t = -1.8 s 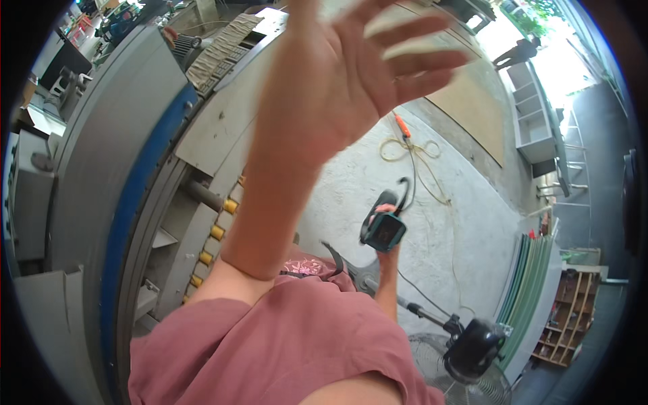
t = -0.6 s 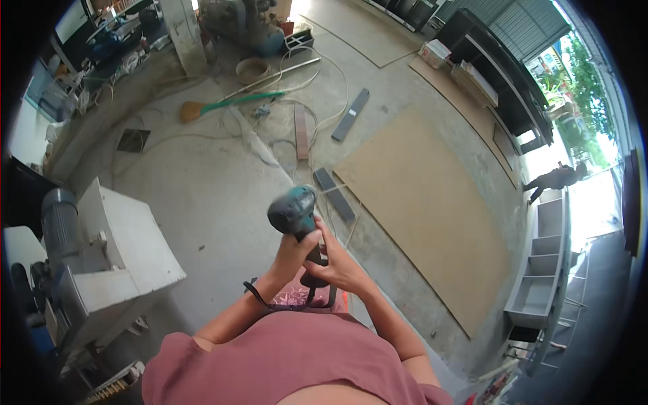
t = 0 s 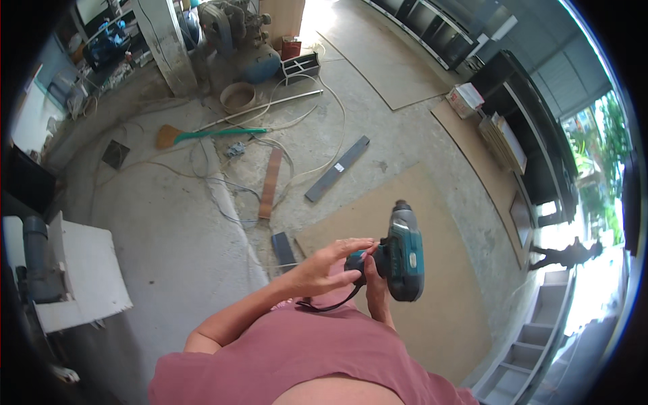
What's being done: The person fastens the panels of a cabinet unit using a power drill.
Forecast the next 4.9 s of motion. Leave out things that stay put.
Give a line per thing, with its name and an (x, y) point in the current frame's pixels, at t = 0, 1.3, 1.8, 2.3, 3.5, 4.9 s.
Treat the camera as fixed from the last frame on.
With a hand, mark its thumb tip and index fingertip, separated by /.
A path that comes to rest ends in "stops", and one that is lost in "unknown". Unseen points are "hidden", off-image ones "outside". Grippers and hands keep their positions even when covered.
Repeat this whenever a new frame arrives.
teal and black cordless drill: (398, 255) (496, 42) (473, 23) (475, 28) (480, 35) (477, 25)
left hand: (355, 275)/(369, 238) (480, 31)/(474, 22) (469, 28)/(466, 23) (471, 29)/(468, 30) (484, 36)/(479, 38) (481, 28)/(479, 30)
right hand: (365, 252)/(369, 247) (490, 38)/(490, 39) (468, 17)/(469, 17) (472, 25)/(471, 27) (479, 34)/(478, 35) (477, 24)/(475, 26)

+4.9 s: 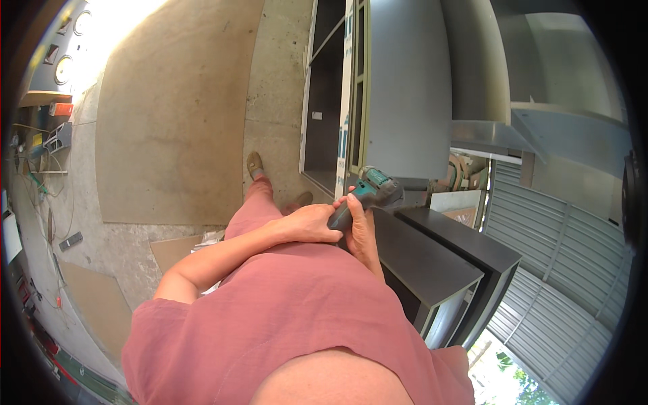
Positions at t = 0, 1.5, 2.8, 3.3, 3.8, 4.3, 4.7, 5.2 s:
teal and black cordless drill: (368, 193) (472, 94) outside outside outside outside outside outside
left hand: (338, 235)/(327, 225) (438, 100)/(446, 92) outside outside outside outside outside outside
right hand: (350, 196)/(353, 189) (458, 75)/(467, 92) outside outside outside outside outside outside

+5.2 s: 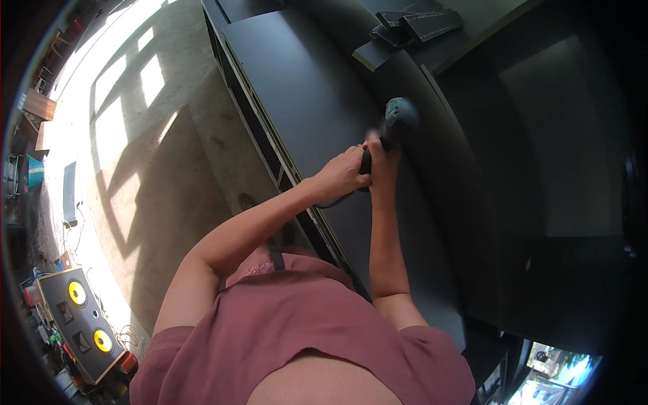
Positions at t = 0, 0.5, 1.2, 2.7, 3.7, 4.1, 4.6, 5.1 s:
teal and black cordless drill: (395, 126) (391, 129) (239, 126) (220, 19) outside (228, 11) (229, 14) outside
left hand: (371, 178)/(364, 151) (367, 179)/(359, 151) (252, 154)/(252, 150) (216, 39)/(215, 39) (260, 14)/(265, 14) (214, 26)/(216, 29) (208, 25)/(212, 31) (236, 6)/(239, 9)
right hand: (372, 135)/(375, 132) (366, 133)/(373, 127) (234, 143)/(243, 139) (209, 24)/(217, 28) outside (216, 14)/(222, 17) (218, 16)/(222, 21) outside/(253, 2)

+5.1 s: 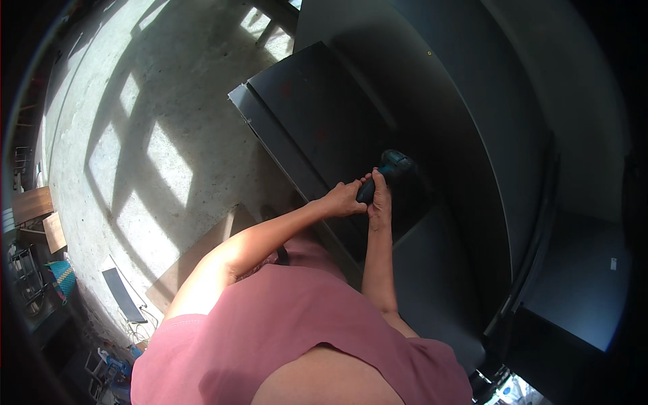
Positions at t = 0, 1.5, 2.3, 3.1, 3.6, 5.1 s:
teal and black cordless drill: (391, 168) (360, 81) (277, 129) (239, 139) (220, 130) (221, 180)
left hand: (364, 205)/(357, 189) (350, 135)/(338, 109) (279, 179)/(267, 154) (254, 177)/(259, 169) (236, 150)/(249, 145) (241, 210)/(247, 199)
right hand: (375, 171)/(374, 169) (339, 91)/(343, 86) (265, 146)/(269, 143) (236, 157)/(250, 146) (222, 147)/(237, 126) (223, 196)/(245, 179)

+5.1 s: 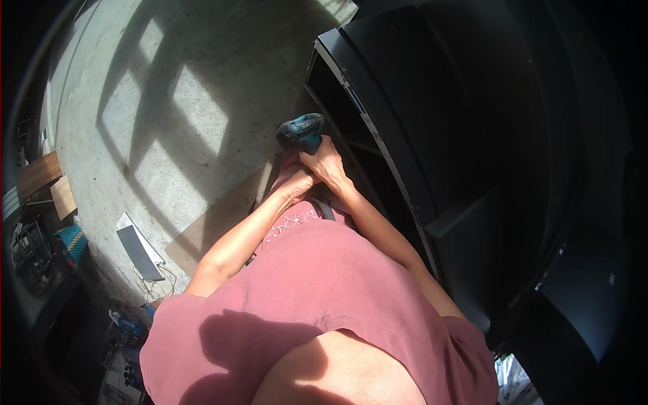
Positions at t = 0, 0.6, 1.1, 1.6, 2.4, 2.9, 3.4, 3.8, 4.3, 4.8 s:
teal and black cordless drill: (303, 135) (367, 171) (359, 175) (357, 176) (397, 226) (405, 226) (387, 146) (367, 20) outside outside
left hand: (334, 173)/(334, 160) (378, 219)/(382, 208) (379, 220)/(380, 213) (374, 221)/(376, 210) (363, 233)/(375, 218) (363, 230)/(375, 214) (336, 172)/(342, 154) (302, 43)/(314, 28) outside outside
right hand: (303, 153)/(325, 136) (358, 184)/(381, 173) (354, 190)/(375, 176) (352, 192)/(372, 179) (381, 224)/(390, 215) (393, 225)/(398, 211) (364, 149)/(373, 131) (334, 12)/(353, 5) outside outside

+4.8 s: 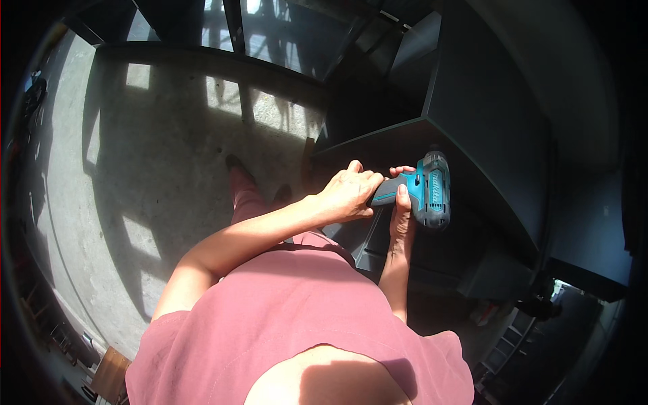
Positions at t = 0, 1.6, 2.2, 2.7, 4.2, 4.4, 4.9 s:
teal and black cordless drill: (423, 190) (275, 64) (343, 27) (354, 41) (217, 9) (215, 9) (211, 13)
left hand: (364, 210)/(374, 186) (235, 98)/(240, 89) (305, 32)/(312, 27) (322, 41)/(342, 35) (238, 7)/(243, 10) (235, 4)/(242, 9) (233, 9)/(239, 14)
right hand: (400, 189)/(409, 170) (253, 63)/(263, 66) (337, 20)/(336, 22) (351, 35)/(347, 36) (216, 13)/(228, 8) (214, 13)/(226, 5) (210, 17)/(223, 11)

